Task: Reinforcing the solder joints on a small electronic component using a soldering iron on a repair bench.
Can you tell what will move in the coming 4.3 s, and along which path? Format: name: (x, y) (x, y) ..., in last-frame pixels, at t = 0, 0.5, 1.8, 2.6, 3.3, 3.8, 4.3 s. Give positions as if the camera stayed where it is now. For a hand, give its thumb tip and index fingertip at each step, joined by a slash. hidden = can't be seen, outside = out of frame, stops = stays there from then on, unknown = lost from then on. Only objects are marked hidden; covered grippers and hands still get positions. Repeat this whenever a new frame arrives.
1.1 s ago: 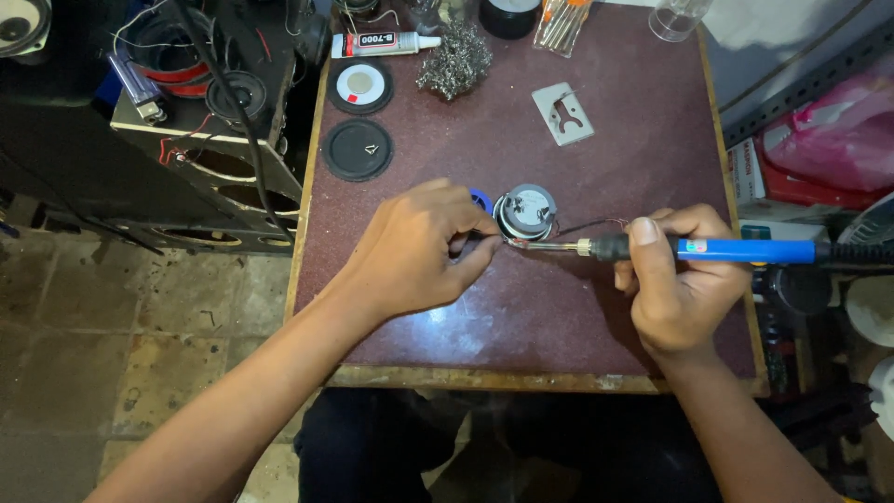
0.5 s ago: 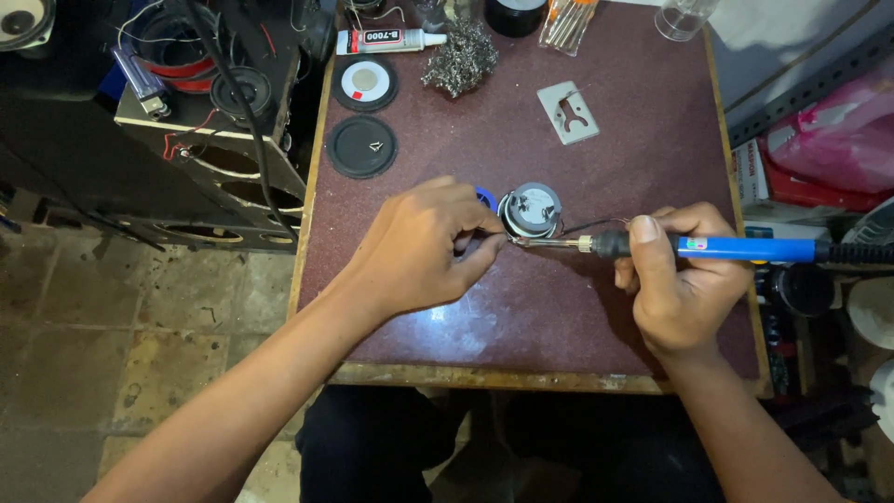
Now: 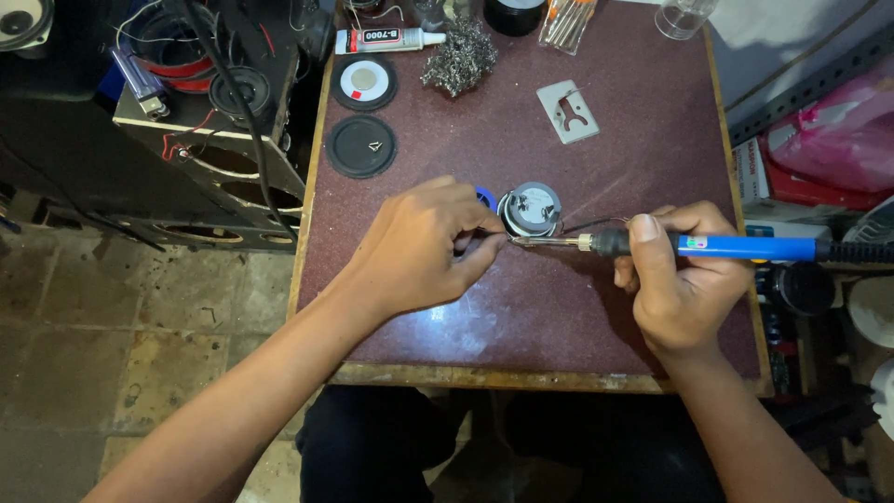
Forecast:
blue-handled soldering iron: (703, 246) (710, 249) (705, 247) (704, 245) (709, 248) (723, 251) (712, 249)
right hand: (642, 217)/(653, 239) (649, 218)/(661, 244) (644, 216)/(655, 242) (643, 215)/(655, 241) (651, 218)/(661, 244) (666, 224)/(672, 245) (654, 219)/(663, 245)

